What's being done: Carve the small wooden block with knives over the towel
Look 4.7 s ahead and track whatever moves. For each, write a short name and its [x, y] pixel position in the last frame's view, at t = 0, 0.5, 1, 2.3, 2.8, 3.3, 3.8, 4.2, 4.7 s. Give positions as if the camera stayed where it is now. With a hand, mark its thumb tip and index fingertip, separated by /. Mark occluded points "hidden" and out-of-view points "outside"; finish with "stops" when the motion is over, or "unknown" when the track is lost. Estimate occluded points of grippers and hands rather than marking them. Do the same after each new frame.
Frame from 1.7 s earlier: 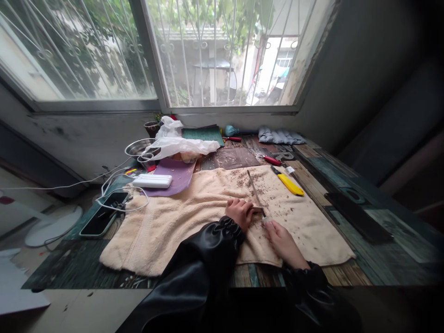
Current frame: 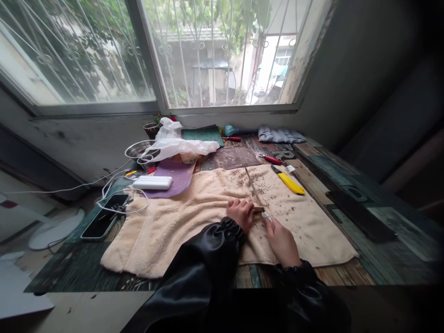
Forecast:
saw blade knife with white wrapped handle: [263, 211] [263, 210] [262, 210] [265, 216] [265, 217] [264, 220] [264, 215] [262, 211] [264, 218]
right hand: [268, 222]/[266, 224] [269, 221]/[267, 227] [267, 218]/[264, 226] [269, 228]/[267, 237] [269, 227]/[267, 236] [269, 231]/[266, 239] [268, 227]/[264, 236] [265, 222]/[263, 231] [266, 225]/[264, 235]

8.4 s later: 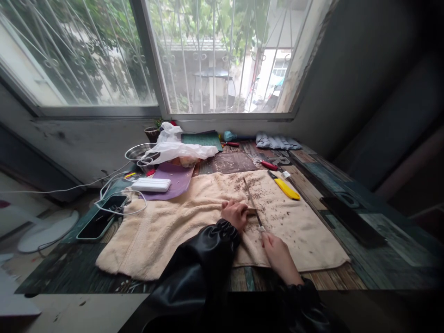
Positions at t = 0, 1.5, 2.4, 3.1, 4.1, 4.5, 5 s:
saw blade knife with white wrapped handle: [260, 223] [259, 219] [260, 216] [262, 223] [260, 224] [259, 220] [257, 213]
right hand: [264, 231]/[263, 244] [261, 224]/[261, 236] [262, 226]/[261, 237] [265, 230]/[264, 243] [263, 231]/[262, 244] [260, 226]/[259, 237] [258, 222]/[258, 235]

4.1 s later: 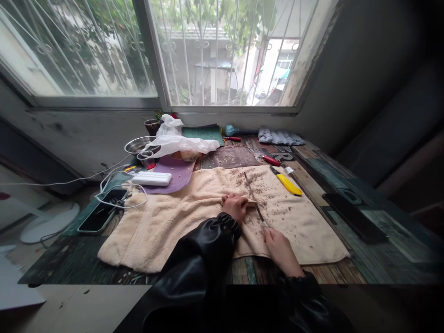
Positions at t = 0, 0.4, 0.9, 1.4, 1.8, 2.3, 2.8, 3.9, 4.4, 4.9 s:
saw blade knife with white wrapped handle: [262, 219] [261, 215] [259, 208] [258, 208] [257, 209] [259, 210] [258, 205] [250, 212] [251, 210] [256, 206]
right hand: [265, 226]/[263, 239] [262, 221]/[261, 232] [260, 217]/[260, 229] [260, 216]/[260, 228] [259, 215]/[258, 227] [258, 214]/[257, 225] [261, 217]/[258, 224] [261, 223]/[260, 228] [262, 222]/[262, 217] [266, 213]/[259, 216]

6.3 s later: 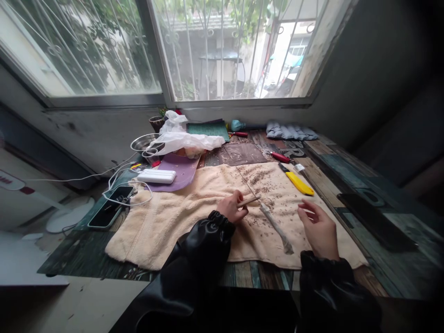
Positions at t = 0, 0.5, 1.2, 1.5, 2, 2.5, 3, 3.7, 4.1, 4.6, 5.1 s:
small wooden block: [248, 201] [254, 205] [255, 205] [258, 202] [258, 202] [257, 202] [255, 207] stops
saw blade knife with white wrapped handle: [261, 205] [266, 206] [268, 208] [271, 205] [270, 206] [270, 205] [266, 210] stops
left hand: [244, 208]/[243, 201] [250, 212]/[249, 206] [252, 211]/[248, 204] [254, 210]/[252, 202] unknown
right hand: [301, 208]/[302, 201] [278, 224]/[275, 218] [307, 240]/[301, 236] [285, 227]/[276, 217] [274, 220]/[270, 216] [297, 209]/[295, 207] [272, 225]/[272, 224] [275, 220]/[270, 221] [274, 218]/[268, 219] [276, 221]/[273, 226] [295, 209]/[295, 213]

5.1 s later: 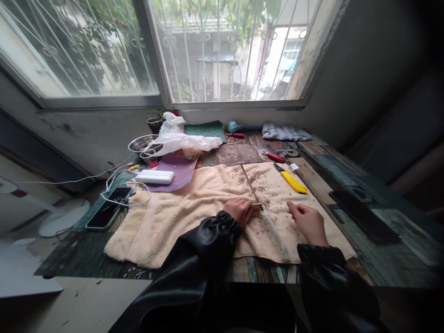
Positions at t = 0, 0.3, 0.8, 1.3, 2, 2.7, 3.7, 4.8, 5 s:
right hand: [289, 206]/[289, 211] [276, 220]/[270, 218] [274, 221]/[272, 226] [274, 219]/[274, 224] [287, 215]/[288, 222] [287, 258]/[287, 259] [309, 255]/[308, 254] [278, 245]/[275, 249] [280, 250]/[283, 260]

